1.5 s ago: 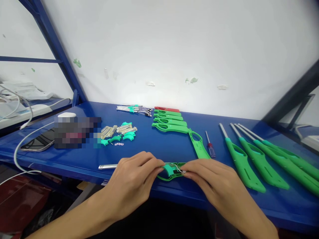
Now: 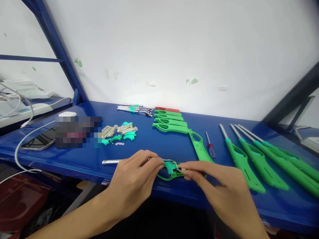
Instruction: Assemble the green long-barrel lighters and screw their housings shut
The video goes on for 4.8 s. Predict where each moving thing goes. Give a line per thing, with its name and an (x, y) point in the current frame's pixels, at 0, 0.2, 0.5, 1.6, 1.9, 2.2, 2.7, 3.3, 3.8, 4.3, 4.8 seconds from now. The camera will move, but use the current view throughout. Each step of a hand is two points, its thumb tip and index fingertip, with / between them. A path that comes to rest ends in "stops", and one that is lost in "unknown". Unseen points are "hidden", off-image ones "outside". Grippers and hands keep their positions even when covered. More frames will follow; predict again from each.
metal lighter barrel with teal collar: (117, 161) (120, 160) (124, 159) (113, 160) (145, 160) (145, 159) (147, 164) (148, 165) (148, 162) (127, 161) (127, 161)
left hand: (158, 163)/(164, 165) (158, 164)/(165, 165) (153, 162)/(165, 163) (155, 165)/(163, 164) (143, 158)/(151, 155) (142, 160)/(148, 159) (140, 165)/(150, 167) (140, 168)/(149, 173) (141, 161)/(152, 158) (119, 131)/(121, 132) (129, 131)/(127, 135)
right hand: (187, 167)/(180, 169) (187, 168)/(179, 170) (185, 167)/(181, 168) (184, 173)/(177, 174) (182, 173)/(178, 172) (184, 172)/(178, 173) (184, 172)/(179, 173) (184, 172)/(178, 173) (185, 172)/(178, 171) (190, 169)/(184, 170) (188, 169)/(183, 171)

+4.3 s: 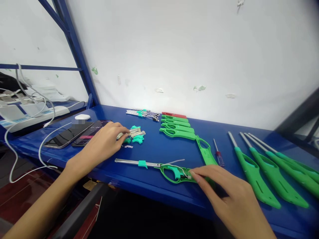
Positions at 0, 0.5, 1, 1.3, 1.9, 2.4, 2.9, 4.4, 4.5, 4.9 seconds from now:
clear lighter fuel tank: hidden hidden (182, 167) (197, 180) (197, 180) (197, 180) (198, 180) (192, 187) (192, 187) (192, 189)
left hand: (129, 134)/(131, 135) (138, 134)/(135, 138) (167, 162)/(173, 164) (167, 167)/(179, 159) (128, 145)/(130, 147) (130, 145)/(132, 149) (135, 143)/(133, 147) (177, 182)/(188, 185) (177, 182)/(187, 185) (177, 179)/(185, 182)
right hand: (198, 175)/(192, 176) (196, 175)/(191, 177) (199, 175)/(195, 156) (194, 182)/(187, 177) (194, 181)/(189, 178) (194, 180)/(188, 177) (194, 179)/(187, 177) (191, 190)/(187, 186) (190, 190)/(187, 187) (190, 194)/(188, 186)

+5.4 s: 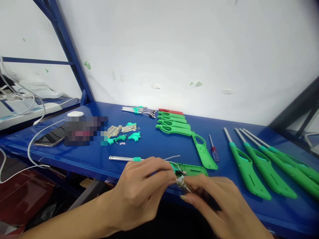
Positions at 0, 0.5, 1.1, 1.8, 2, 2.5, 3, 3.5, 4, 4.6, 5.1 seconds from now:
clear lighter fuel tank: (185, 187) (185, 192) (184, 198) (199, 169) (202, 167) (199, 166) (198, 166) stops
small white valve lever: (178, 181) (179, 186) (179, 192) (190, 163) (190, 160) (185, 162) stops
left hand: (167, 176)/(178, 181) (162, 181)/(173, 194) (161, 195)/(170, 211) (162, 156)/(174, 154) (169, 156)/(173, 153) (176, 160)/(179, 161) (177, 160)/(180, 160) (175, 161)/(180, 163) (176, 163)/(180, 165) stops
right hand: (182, 196)/(183, 191) (186, 206)/(183, 196) (187, 212)/(183, 202) (197, 172)/(193, 167) (198, 167)/(193, 163) (196, 166)/(190, 163) (196, 166)/(190, 164) (195, 168)/(188, 165) (196, 169)/(188, 165) (195, 169)/(188, 165) (194, 170)/(186, 166)

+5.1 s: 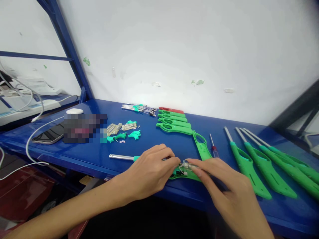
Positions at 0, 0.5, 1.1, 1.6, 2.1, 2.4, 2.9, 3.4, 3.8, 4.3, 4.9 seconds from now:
left hand: (177, 164)/(181, 166) (177, 164)/(180, 167) (176, 164)/(180, 167) (179, 163)/(182, 163) (177, 164)/(180, 165) (175, 163)/(181, 167) (178, 164)/(183, 165) (179, 163)/(181, 165) (176, 163)/(180, 165) (176, 164)/(180, 165) (173, 169)/(176, 165)

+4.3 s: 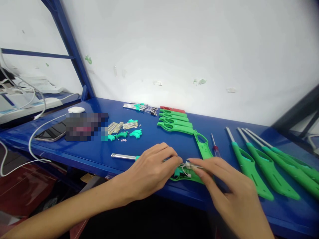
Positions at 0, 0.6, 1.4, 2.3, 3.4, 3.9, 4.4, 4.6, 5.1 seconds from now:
metal lighter barrel with teal collar: (132, 158) (132, 158) (132, 157) (134, 156) (133, 156) (133, 156) (134, 156) (134, 157) (137, 153)
clear lighter fuel tank: (198, 167) (200, 166) (200, 166) (200, 167) (198, 171) (193, 170) (193, 171) (192, 171) (194, 174)
small white valve lever: (187, 164) (189, 165) (188, 164) (189, 164) (188, 167) (188, 168) (188, 167) (187, 168) (187, 172)
left hand: (177, 163)/(182, 164) (174, 168)/(177, 164) (173, 168)/(175, 170) (170, 167)/(183, 162) (167, 167)/(186, 168) (168, 168)/(186, 168) (168, 167)/(184, 168) (169, 168)/(184, 167) (166, 167)/(184, 170)
right hand: (196, 169)/(189, 164) (197, 165)/(192, 164) (199, 165)/(192, 163) (200, 165)/(193, 164) (197, 168)/(194, 171) (199, 168)/(193, 170) (200, 169)/(192, 169) (198, 171)/(190, 168) (196, 175)/(189, 171)

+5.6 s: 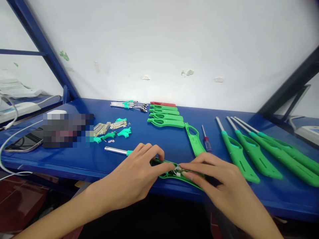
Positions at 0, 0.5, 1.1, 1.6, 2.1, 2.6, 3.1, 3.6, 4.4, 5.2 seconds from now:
green lighter housing cover: (195, 141) (195, 141) (195, 141) (195, 141) (195, 140) (197, 143) (216, 138) (193, 160) (175, 169) (176, 171)
left hand: (154, 165)/(173, 168) (154, 166)/(175, 168) (154, 167)/(174, 167) (156, 166)/(173, 164) (156, 165)/(172, 164) (155, 165)/(172, 163) (153, 157)/(170, 151) (138, 153)/(160, 147) (143, 156)/(154, 154) (144, 159)/(155, 157)
right hand: (186, 172)/(177, 166) (186, 171)/(177, 169) (199, 158)/(188, 155) (199, 157)/(189, 153) (198, 155)/(192, 151) (195, 154)/(197, 142) (232, 145)/(226, 136) (225, 158)/(227, 147) (186, 177)/(185, 165) (189, 176)/(188, 168)

